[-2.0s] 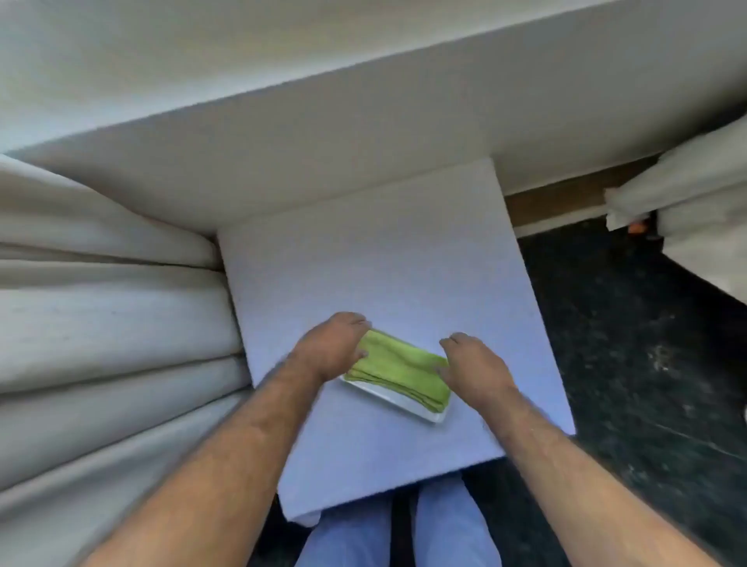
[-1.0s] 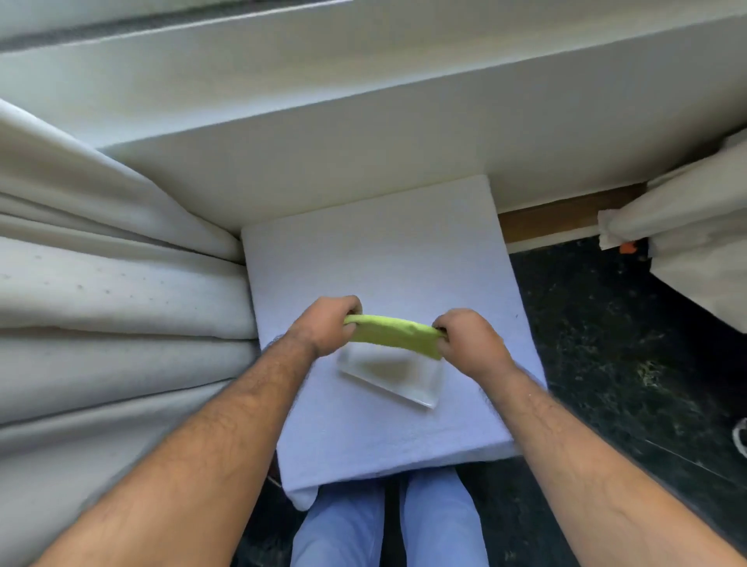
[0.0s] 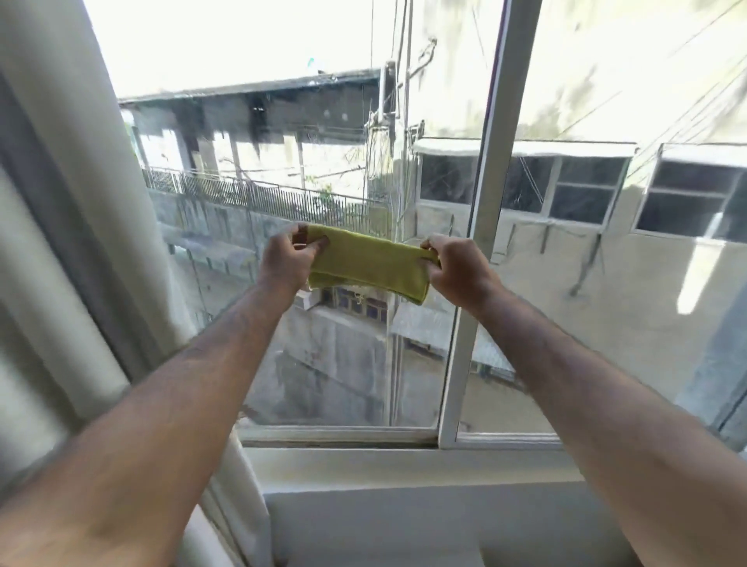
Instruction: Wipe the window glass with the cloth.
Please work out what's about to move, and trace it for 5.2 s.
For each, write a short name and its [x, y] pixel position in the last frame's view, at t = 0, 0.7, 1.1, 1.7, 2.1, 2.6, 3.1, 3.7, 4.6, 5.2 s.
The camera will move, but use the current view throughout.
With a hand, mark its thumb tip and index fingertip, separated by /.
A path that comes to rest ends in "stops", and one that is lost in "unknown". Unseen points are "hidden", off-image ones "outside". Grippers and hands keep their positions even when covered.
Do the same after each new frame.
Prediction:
folded green cloth: [369, 263] [283, 133] [272, 114] [305, 97] [296, 75] [294, 42] [295, 43] [283, 73] [282, 58] [289, 31]
left hand: [321, 243]/[314, 233] [271, 64]/[274, 56] [309, 137]/[290, 104] [328, 126]/[322, 89] [320, 101]/[311, 62] [324, 63]/[312, 29] [326, 66]/[315, 33] [313, 99]/[302, 65] [316, 83]/[302, 47] [321, 57]/[311, 23]
right hand: [432, 262]/[426, 255] [450, 112]/[514, 45] [457, 98]/[513, 49] [466, 98]/[514, 50] [467, 97]/[514, 50] [464, 98]/[514, 50] [462, 100]/[513, 53] stops

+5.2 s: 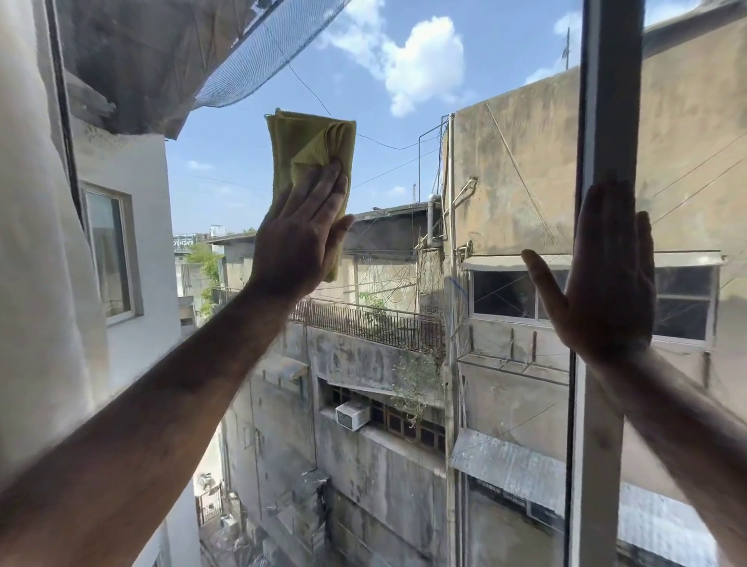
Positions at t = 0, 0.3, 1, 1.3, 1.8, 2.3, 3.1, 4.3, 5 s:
folded green cloth: [312, 187] [378, 211] [459, 308] [411, 247] [332, 247] [307, 205] [299, 241] [351, 339] [307, 202]
left hand: [348, 210]/[339, 177] [425, 241]/[410, 204] [470, 355]/[490, 314] [455, 287]/[444, 256] [359, 273]/[355, 245] [332, 231]/[333, 214] [331, 256]/[323, 237] [374, 364]/[372, 325] [336, 214]/[336, 195]
right hand: [535, 251]/[610, 187] [543, 242]/[611, 185] [549, 240]/[613, 185] [546, 241]/[612, 184] [547, 248]/[612, 188] [547, 257]/[615, 195] [542, 258]/[613, 194] [551, 253]/[614, 193] [553, 258]/[615, 196]

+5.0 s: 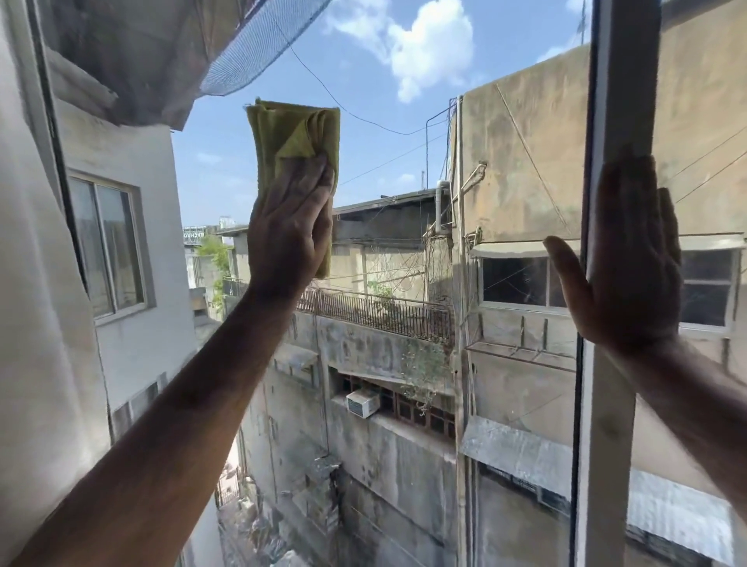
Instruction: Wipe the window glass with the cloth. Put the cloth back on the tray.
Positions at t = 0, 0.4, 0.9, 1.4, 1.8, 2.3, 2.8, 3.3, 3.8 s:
folded green cloth: [295, 181] [296, 171] [285, 238] [309, 148] [311, 262] [327, 258] [357, 279] outside outside
left hand: [326, 193]/[327, 173] [323, 186]/[327, 160] [310, 252]/[315, 224] [340, 167]/[340, 128] [337, 269]/[338, 233] [313, 224]/[283, 154] [319, 259]/[319, 238] outside outside
right hand: [558, 234]/[628, 165] [551, 234]/[624, 165] [549, 236]/[625, 164] [550, 234]/[629, 162] [549, 233]/[624, 160] [546, 232]/[625, 162] [421, 360]/[460, 264] outside outside

